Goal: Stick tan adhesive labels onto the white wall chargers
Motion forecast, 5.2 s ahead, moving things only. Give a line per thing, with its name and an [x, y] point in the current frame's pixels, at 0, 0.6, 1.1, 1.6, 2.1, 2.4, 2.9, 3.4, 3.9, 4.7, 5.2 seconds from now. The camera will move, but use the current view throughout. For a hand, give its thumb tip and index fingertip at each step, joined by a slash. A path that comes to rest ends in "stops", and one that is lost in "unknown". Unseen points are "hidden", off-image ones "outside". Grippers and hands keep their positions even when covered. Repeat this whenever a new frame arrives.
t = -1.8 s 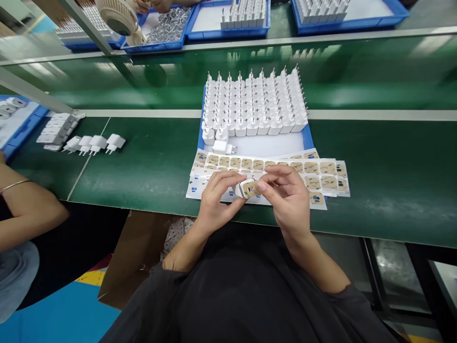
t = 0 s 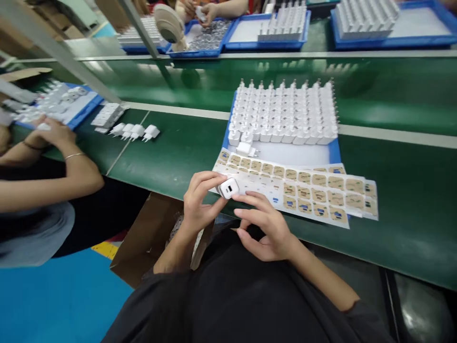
white wall charger: [228, 188] [125, 226] [130, 217] [179, 213] [255, 197] [262, 194] [262, 195] [261, 196] [260, 196] [257, 196] [253, 191]
tan adhesive label: [214, 229] [154, 258] [164, 244] [190, 230] [263, 201] [267, 196] [268, 196] [267, 197] [265, 196] [258, 197] [254, 191]
left hand: [229, 193]/[228, 180] [135, 227]/[119, 221] [138, 221]/[127, 213] [188, 219]/[176, 206] [256, 201]/[259, 186] [263, 198]/[267, 183] [262, 199]/[268, 183] [259, 200]/[267, 184] [258, 200]/[267, 183] [257, 201]/[257, 184] [256, 198]/[250, 182]
right hand: [244, 228]/[234, 215] [158, 248]/[140, 229] [165, 234]/[157, 212] [197, 217]/[194, 199] [271, 195]/[282, 173] [277, 191]/[286, 170] [277, 190]/[287, 170] [275, 191]/[285, 172] [273, 191]/[283, 171] [259, 195]/[261, 178] [247, 199]/[253, 180]

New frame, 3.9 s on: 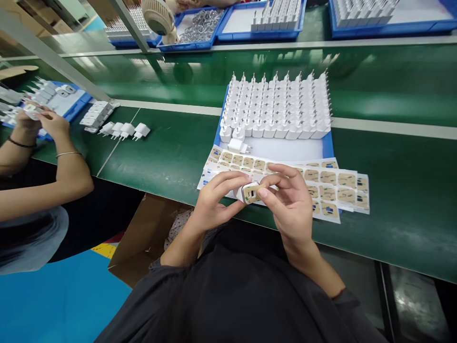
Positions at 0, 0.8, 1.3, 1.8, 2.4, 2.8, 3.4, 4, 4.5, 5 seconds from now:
white wall charger: [248, 193] [244, 194] [240, 189] [240, 194] [237, 194] [230, 192] [126, 202] [184, 167] [171, 138] [145, 128]
tan adhesive label: [251, 193] [245, 195] [241, 188] [242, 197] [240, 197] [233, 194] hidden hidden hidden hidden
left hand: [247, 197]/[253, 180] [246, 199]/[243, 181] [244, 196]/[237, 180] [245, 194]/[241, 191] [243, 197]/[239, 194] [237, 194]/[232, 185] [140, 205]/[121, 196] [196, 174]/[185, 161] [179, 144]/[172, 135] [153, 132]/[147, 125]
right hand: [259, 188]/[269, 168] [246, 192]/[248, 175] [234, 197]/[239, 178] [245, 190]/[241, 184] [246, 190]/[237, 186] [240, 183]/[235, 183] [171, 220]/[171, 217] [192, 222]/[192, 220] [199, 218]/[198, 216] [200, 219]/[200, 217]

